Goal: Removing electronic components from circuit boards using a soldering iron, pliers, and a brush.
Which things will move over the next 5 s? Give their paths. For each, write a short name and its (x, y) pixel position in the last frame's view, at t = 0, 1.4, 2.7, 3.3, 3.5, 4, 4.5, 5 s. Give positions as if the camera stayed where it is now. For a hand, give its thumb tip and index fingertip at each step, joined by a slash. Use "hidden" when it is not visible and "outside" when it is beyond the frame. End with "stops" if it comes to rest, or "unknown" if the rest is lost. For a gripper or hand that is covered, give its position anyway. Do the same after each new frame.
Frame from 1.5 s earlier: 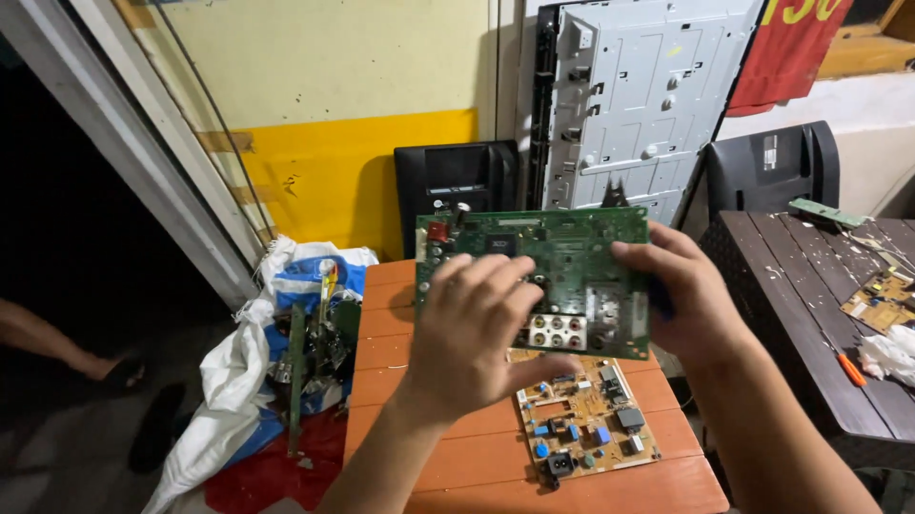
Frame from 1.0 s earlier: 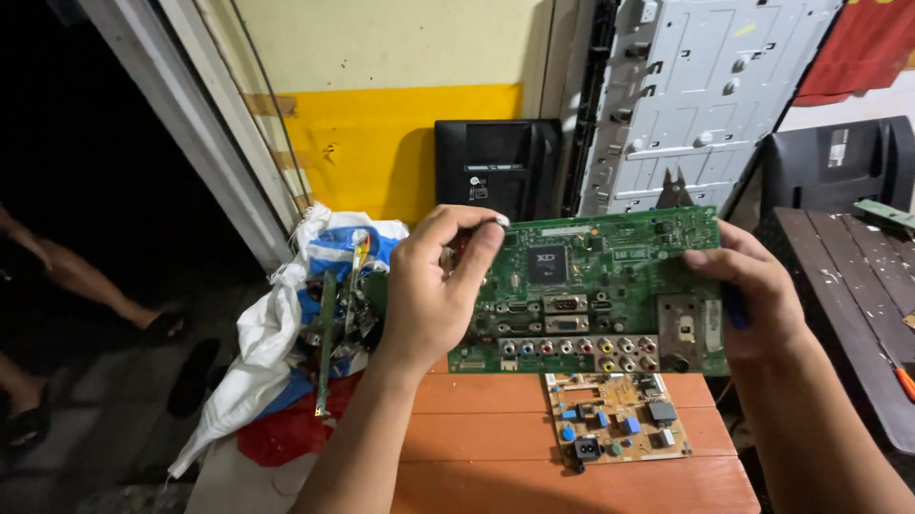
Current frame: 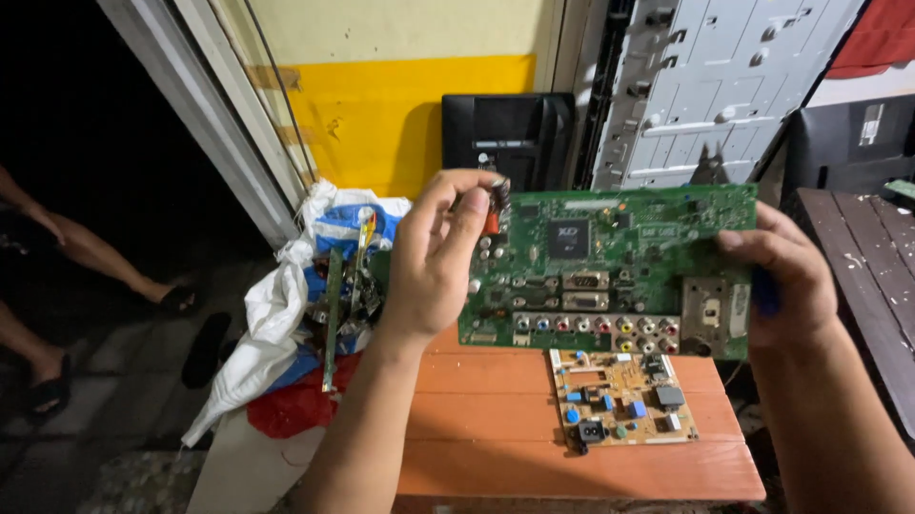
green circuit board: (608, 271) (610, 270) (517, 298) (445, 323) (466, 313) stops
blue-handled cutting pliers: (711, 170) (708, 173) (692, 245) (624, 275) (634, 270) (638, 239) (623, 233) (621, 239)
orange-handled brush: hidden hidden (625, 251) (625, 251) (625, 251) (625, 251) (625, 251) (603, 239)
left hand: (477, 197)/(501, 189) (494, 202)/(497, 194) (464, 237)/(466, 236) (387, 288)/(392, 299) (414, 283)/(404, 279) (597, 416)/(586, 371) (586, 433)/(583, 398) (589, 432)/(585, 397)
right hand: (735, 245)/(709, 223) (724, 243)/(712, 226) (677, 236)/(693, 268) (645, 242)/(661, 242) (648, 304)/(648, 262) (647, 247)/(668, 239) (633, 260)/(633, 244) (616, 265)/(626, 251)

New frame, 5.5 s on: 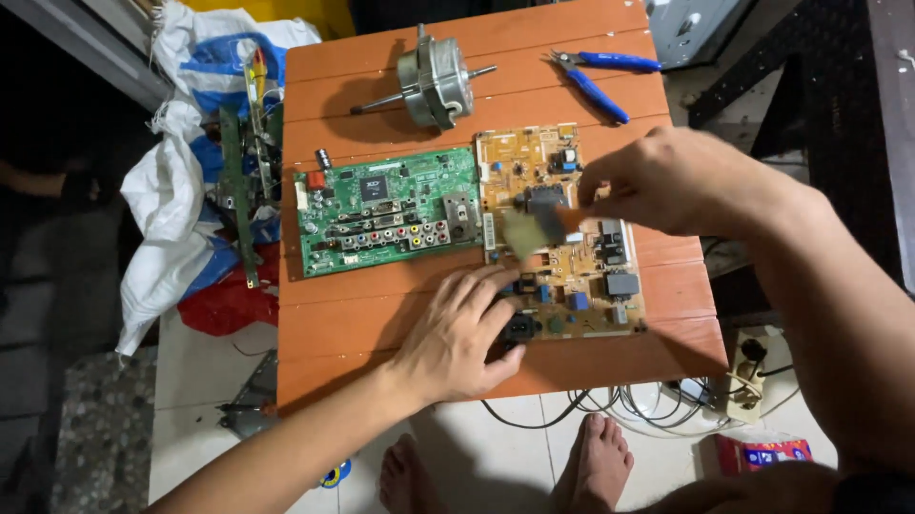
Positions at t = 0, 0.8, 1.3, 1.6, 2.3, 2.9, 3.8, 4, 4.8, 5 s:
brown power supply circuit board: (558, 233) (558, 233) (558, 233) (558, 233) (558, 233) (558, 233) (558, 233) (558, 233) (558, 233) (568, 251)
orange-handled brush: (558, 223) (602, 58) (614, 93) stops
right hand: (598, 218)/(589, 213) (629, 93)/(627, 66) (822, 13)/outside outside (855, 471)/(863, 473) outside (729, 411)/(724, 414) (600, 458)/(613, 454) outside outside

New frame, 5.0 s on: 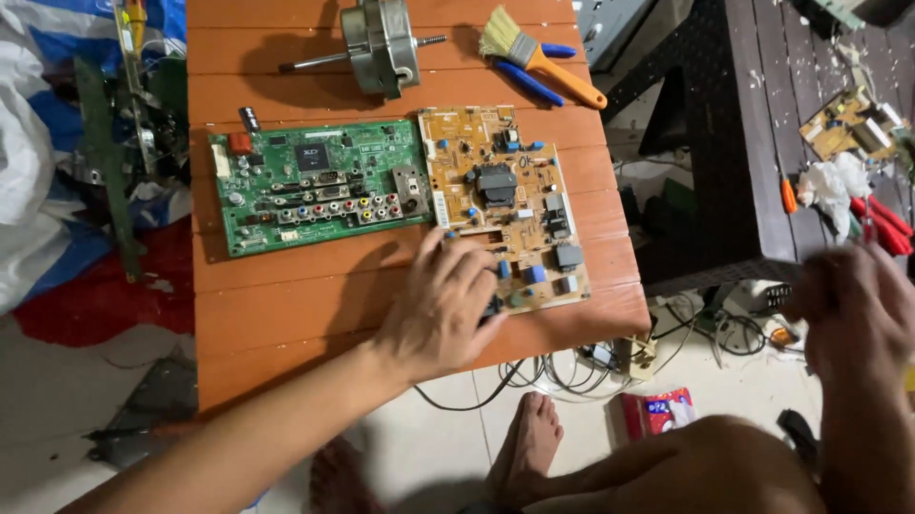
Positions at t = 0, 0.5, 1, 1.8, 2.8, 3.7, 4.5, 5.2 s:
brown power supply circuit board: (503, 210) (494, 245) (519, 278) (521, 283) (479, 269) (465, 241) stops
orange hacksaw blade: hidden (516, 101) (526, 127) (465, 101) stops
small red screwdriver: (868, 224) (868, 224) (868, 224) hidden (580, 216) (516, 183) (501, 167) hidden
left hand: (509, 306)/(492, 282) (558, 371)/(554, 351) (500, 403)/(537, 316) (472, 352)/(477, 241) (481, 312)/(477, 307) (526, 305)/(483, 200) (518, 296)/(492, 195) (497, 310)/(481, 211)
right hand: (865, 249)/(860, 256) (566, 161)/(564, 144) (597, 207)/(607, 194) (900, 230)/(910, 248) (593, 225)/(579, 202) (533, 174)/(531, 174) (522, 147)/(530, 147) (461, 143)/(493, 138)

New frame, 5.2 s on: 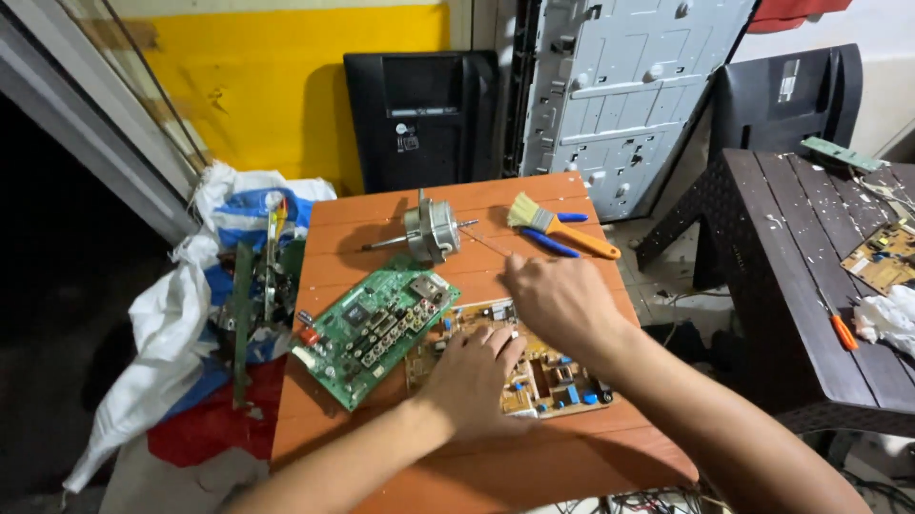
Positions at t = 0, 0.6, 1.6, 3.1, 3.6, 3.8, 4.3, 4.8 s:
small red screwdriver: hidden hidden (506, 300) (528, 298) (528, 293) (531, 289) (548, 280) (527, 287)
left hand: (539, 421)/(520, 333) (504, 313)/(489, 326) (502, 300)/(508, 297) (509, 293)/(502, 294) (516, 288)/(503, 286) (515, 287)/(502, 282) (510, 288)/(504, 283) (509, 282)/(499, 276)
right hand: (498, 282)/(523, 276) (509, 281)/(512, 275) (522, 292)/(533, 285) (543, 304)/(544, 296) (543, 295)/(546, 294) (542, 293)/(551, 291) (553, 284)/(567, 278) (543, 287)/(553, 290)

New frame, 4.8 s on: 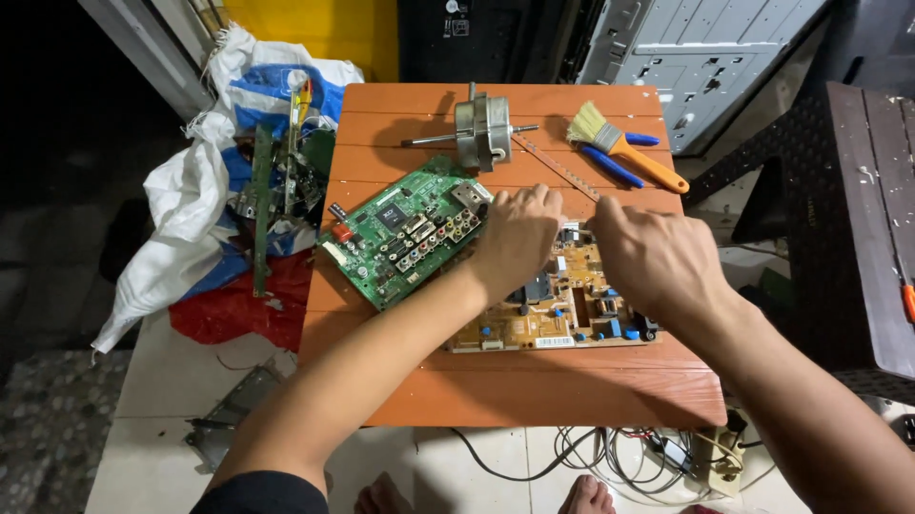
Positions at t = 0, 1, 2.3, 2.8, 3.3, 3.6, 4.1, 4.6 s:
green circuit board: (407, 230) (407, 230) (407, 230) (423, 194) (448, 172) stops
brown power supply circuit board: (549, 288) (549, 288) (549, 288) (549, 288) (549, 288) (549, 288) (514, 286) (512, 283)
silver electric motor: (482, 131) (504, 145) outside outside outside outside stops
small red screwdriver: (589, 224) hidden hidden hidden hidden (639, 230) (583, 225) (572, 228)
left hand: (558, 218)/(548, 211) (506, 187)/(499, 110) (488, 274)/(453, 192) (450, 240)/(404, 161) (515, 216)/(457, 114) (567, 383)/(573, 279) (537, 359)/(521, 254) (542, 350)/(527, 250)
right hand: (609, 225)/(619, 230) (611, 244)/(599, 246) outside unknown

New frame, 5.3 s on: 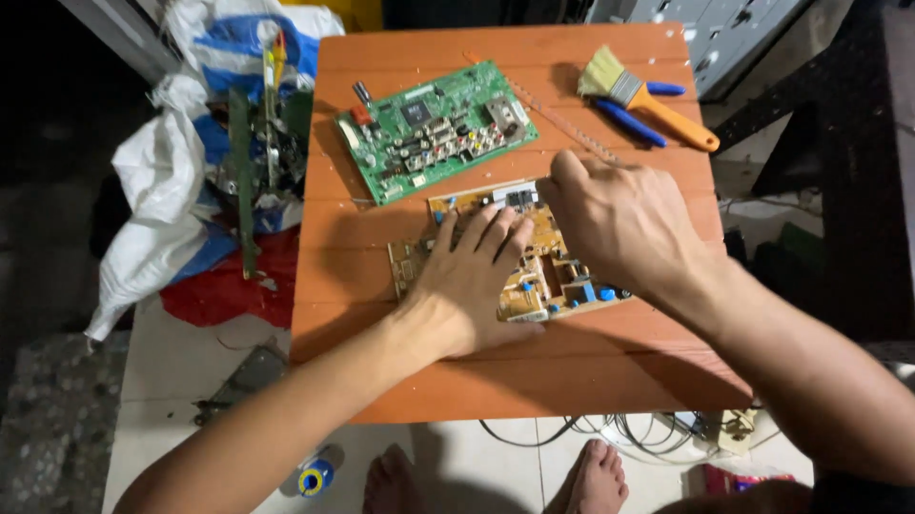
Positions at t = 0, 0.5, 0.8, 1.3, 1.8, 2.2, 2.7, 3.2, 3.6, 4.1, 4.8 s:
small red screwdriver: (540, 196) (540, 186) (548, 179) (555, 182) (542, 183) (564, 186) (613, 170) (647, 192) (648, 192) (645, 190) (607, 190)
left hand: (548, 330)/(526, 223) (542, 329)/(525, 216) (547, 330)/(528, 215) (548, 330)/(531, 215) (517, 204)/(522, 172) (508, 174)/(515, 200) (506, 177)/(526, 162) (528, 168)/(533, 174) (525, 165)/(517, 181) (534, 133)/(533, 133) (520, 183)/(530, 177)
right hand: (558, 171)/(580, 180) (558, 191)/(556, 173) (558, 175)/(560, 161) (569, 180)/(560, 162) (555, 181)/(561, 168) (581, 172)/(592, 177) (624, 168)/(634, 177) (642, 199)/(648, 184) (640, 197)/(646, 183) (651, 201)/(655, 189) (624, 194)/(627, 185)

